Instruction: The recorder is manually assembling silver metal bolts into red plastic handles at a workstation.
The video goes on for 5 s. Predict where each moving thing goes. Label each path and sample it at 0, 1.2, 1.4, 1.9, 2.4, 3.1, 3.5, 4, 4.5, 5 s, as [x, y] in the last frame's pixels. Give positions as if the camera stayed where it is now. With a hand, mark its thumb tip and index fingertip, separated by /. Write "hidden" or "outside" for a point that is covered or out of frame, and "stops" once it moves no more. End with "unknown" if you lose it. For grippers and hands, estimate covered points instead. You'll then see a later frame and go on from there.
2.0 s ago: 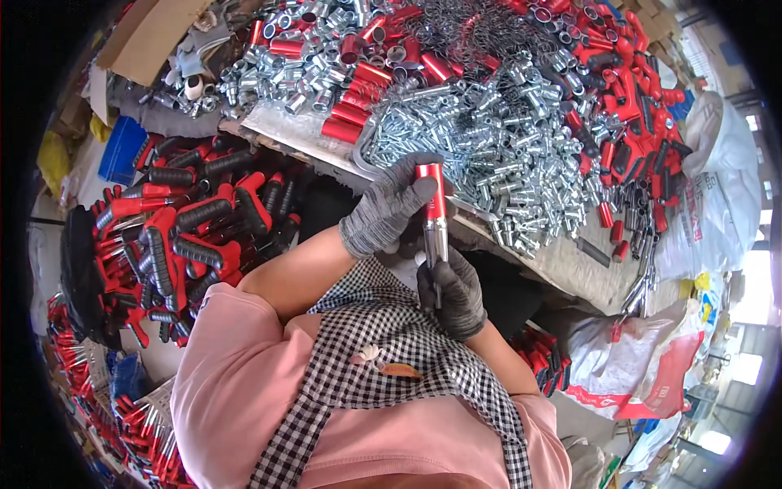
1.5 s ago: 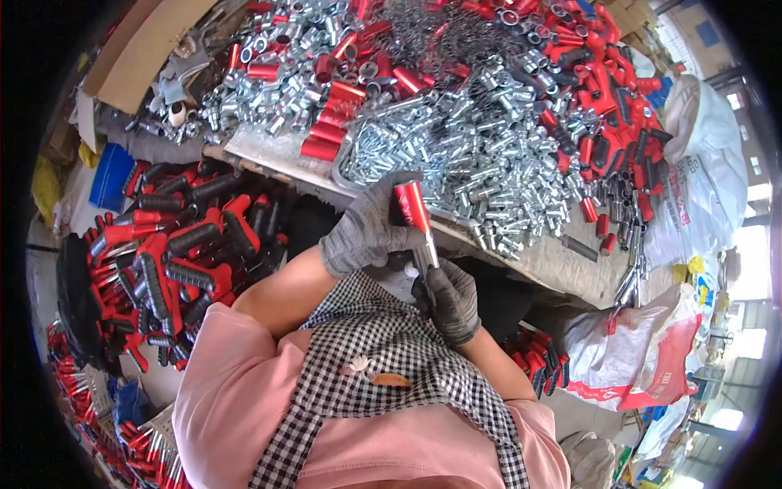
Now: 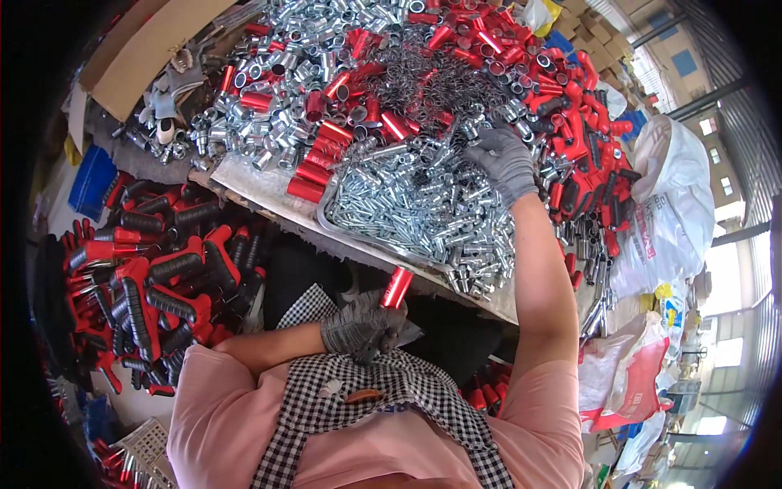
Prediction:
steel barrel with red sleeve: [392, 297] [397, 287] [394, 286] [382, 292] [389, 299] [386, 338] [394, 285] [394, 305] [392, 317] [363, 285]
red and black pistol-grip handle: hidden hidden hidden [578, 201] [486, 335] [449, 365] [451, 351] [455, 347] [452, 346] [414, 330]
dark coil spring: hidden [441, 283] [420, 280] [422, 285] [436, 317] hidden hidden hidden hidden hidden
left hand: [405, 318]/[405, 319] [411, 301]/[407, 274] [408, 303]/[404, 276] [399, 306]/[403, 270] [380, 312]/[392, 288] [381, 353]/[378, 336] [393, 301]/[415, 278] [395, 313]/[397, 298] [380, 327]/[380, 316] [358, 283]/[360, 271]
right hand: [467, 156]/[479, 145] [450, 289]/[447, 263] [525, 184]/[547, 161] [585, 211]/[576, 189] [479, 354]/[467, 317] [442, 369]/[434, 348] [456, 348]/[432, 325] [443, 357]/[442, 332] [444, 360]/[437, 334] [402, 342]/[414, 300]

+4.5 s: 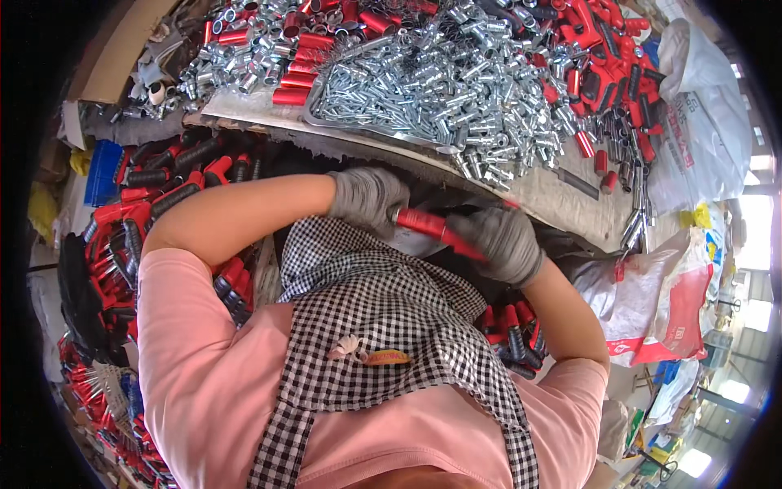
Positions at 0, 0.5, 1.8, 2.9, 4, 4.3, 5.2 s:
steel barrel with red sleeve: [398, 215] [362, 181] [386, 190] [405, 174] [398, 162] [400, 164] [398, 205]
red and black pistol-grip handle: [468, 243] [420, 224] [318, 251] [363, 236] [353, 222] [355, 225] hidden
silver threaded nozzle: hidden hidden [470, 144] [424, 163] [413, 153] [414, 154] [434, 198]
left hand: [385, 228]/[385, 216] [355, 179]/[357, 167] [408, 194]/[417, 182] [429, 179]/[429, 161] [419, 164]/[411, 159] [420, 166]/[416, 156] [421, 220]/[436, 190]
right hand: [460, 261]/[449, 230] [408, 239]/[416, 188] [487, 140]/[485, 127] [570, 174]/[573, 161] [564, 97]/[567, 93] [555, 111]/[562, 108] [443, 213]/[431, 179]

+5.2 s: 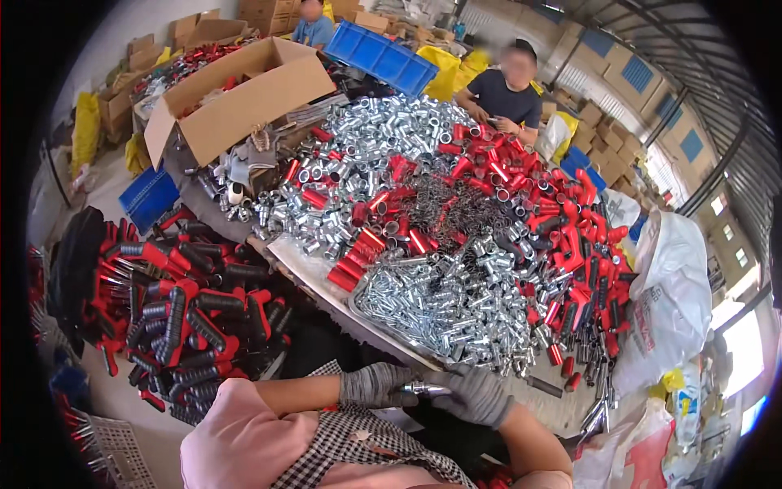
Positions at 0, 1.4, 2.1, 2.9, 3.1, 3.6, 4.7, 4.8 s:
steel barrel with red sleeve: [401, 389] [393, 396] [397, 403] [364, 368] [399, 388] hidden hidden hidden
red and black pistol-grip handle: hidden [324, 378] [327, 379] [417, 416] [453, 429] [421, 430] [411, 417] hidden
silver threaded nozzle: [430, 390] [423, 397] [421, 403] [335, 338] [346, 353] hidden hidden hidden
left hand: [416, 403]/[431, 384] [404, 417]/[406, 395] [405, 418]/[415, 400] [372, 374]/[383, 374] [392, 379]/[400, 376] [432, 404]/[434, 402] [415, 390]/[424, 391] [408, 385]/[419, 390]
right hand: [435, 402]/[432, 377] [429, 398]/[433, 362] [427, 414]/[425, 385] [429, 412]/[395, 400] [456, 421]/[428, 409] [421, 423]/[418, 417] [407, 398]/[404, 395] [387, 374]/[384, 369]

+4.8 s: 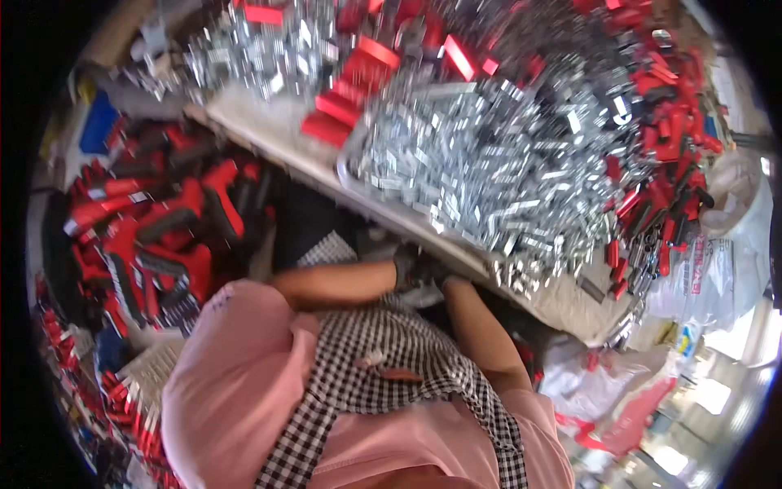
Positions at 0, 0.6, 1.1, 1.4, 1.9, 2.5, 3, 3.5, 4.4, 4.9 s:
steel barrel with red sleeve: hidden hidden hidden hidden [403, 301] [494, 443] [457, 488] hidden hidden hidden
red and black pistol-grip handle: hidden hidden hidden hidden [422, 353] [490, 486] outside [424, 413] hidden hidden
silver threaded nozzle: hidden hidden hidden hidden [397, 273] [508, 419] [466, 471] hidden hidden hidden
left hand: [428, 243]/[440, 248] [371, 169]/[380, 171] [475, 313]/[481, 308] [446, 303]/[459, 292] [410, 276]/[406, 273] [521, 412]/[545, 379] [495, 374]/[503, 362] [460, 376]/[468, 367] [445, 334]/[454, 315] [414, 242]/[416, 228]
right hand: [401, 244]/[398, 232] [279, 138]/[277, 112] [448, 244]/[453, 227] [438, 253]/[442, 232] [420, 361]/[426, 339] outside/[499, 461] outside [414, 421]/[416, 418] [488, 361]/[499, 351] [621, 149]/[618, 147]

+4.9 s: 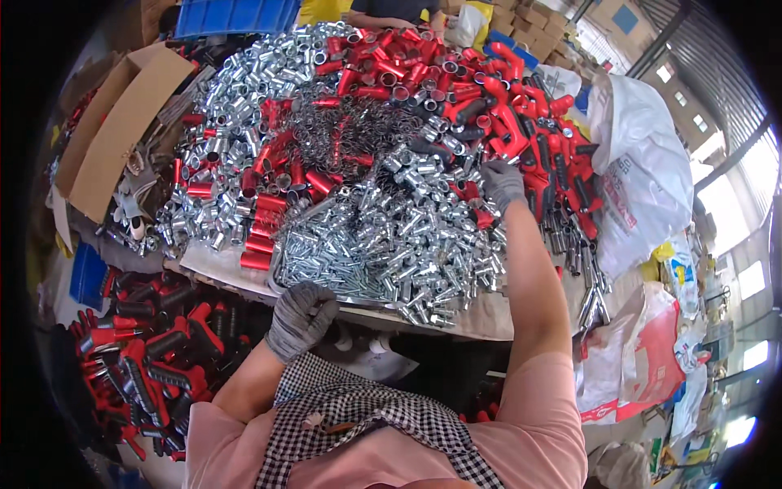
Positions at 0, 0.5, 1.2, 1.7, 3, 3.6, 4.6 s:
slim steel rod: hidden hidden hidden [300, 211] [394, 306] [384, 324] [398, 346]
silver metal sleeve: hidden hidden hidden hidden hidden [229, 112] [367, 334]
left hand: [333, 309]/[330, 299] [321, 280]/[317, 273] [286, 228]/[276, 203] [296, 233]/[294, 208] [294, 95]/[300, 86] [214, 105]/[222, 107] [365, 346]/[366, 313]
right hand: [478, 170]/[480, 170] [399, 187]/[409, 178] [310, 311]/[322, 296] [305, 215]/[299, 216] [386, 315]/[393, 313] [378, 341]/[373, 320] [385, 357]/[387, 335]

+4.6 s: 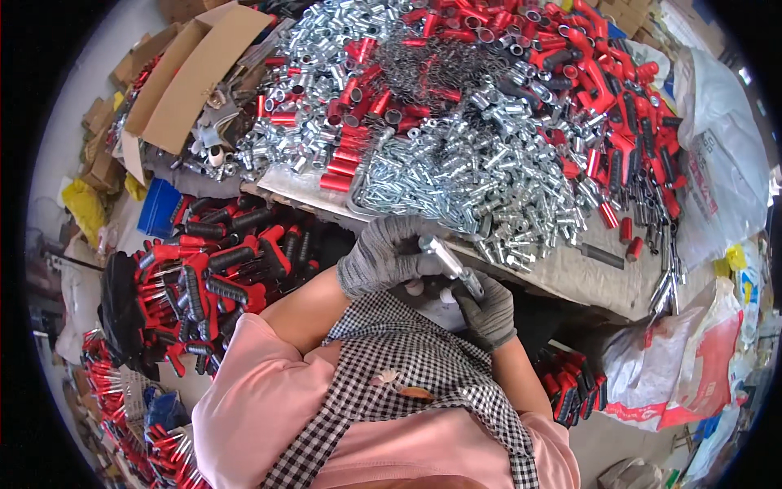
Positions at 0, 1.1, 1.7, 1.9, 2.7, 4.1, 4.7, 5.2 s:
slim steel rod: [470, 284] [463, 272] [452, 292] [472, 289] [500, 303] [471, 294] [465, 301] [478, 309]
silver metal sleeve: [441, 256] [437, 248] [445, 278] [470, 267] [490, 262] [448, 281] [441, 292] [455, 300]
left hand: [437, 267]/[443, 234] [438, 253]/[439, 232] [446, 307]/[453, 288] [423, 232]/[433, 210] [359, 147]/[347, 138] [433, 288]/[443, 271] [430, 299]/[433, 284] [453, 307]/[455, 295]
right hand: [454, 293]/[460, 271] [454, 287]/[457, 266] [443, 319]/[454, 257] [468, 292]/[459, 267] [516, 278]/[493, 270] [476, 312]/[472, 278] [462, 317]/[465, 287] [476, 316]/[476, 290]

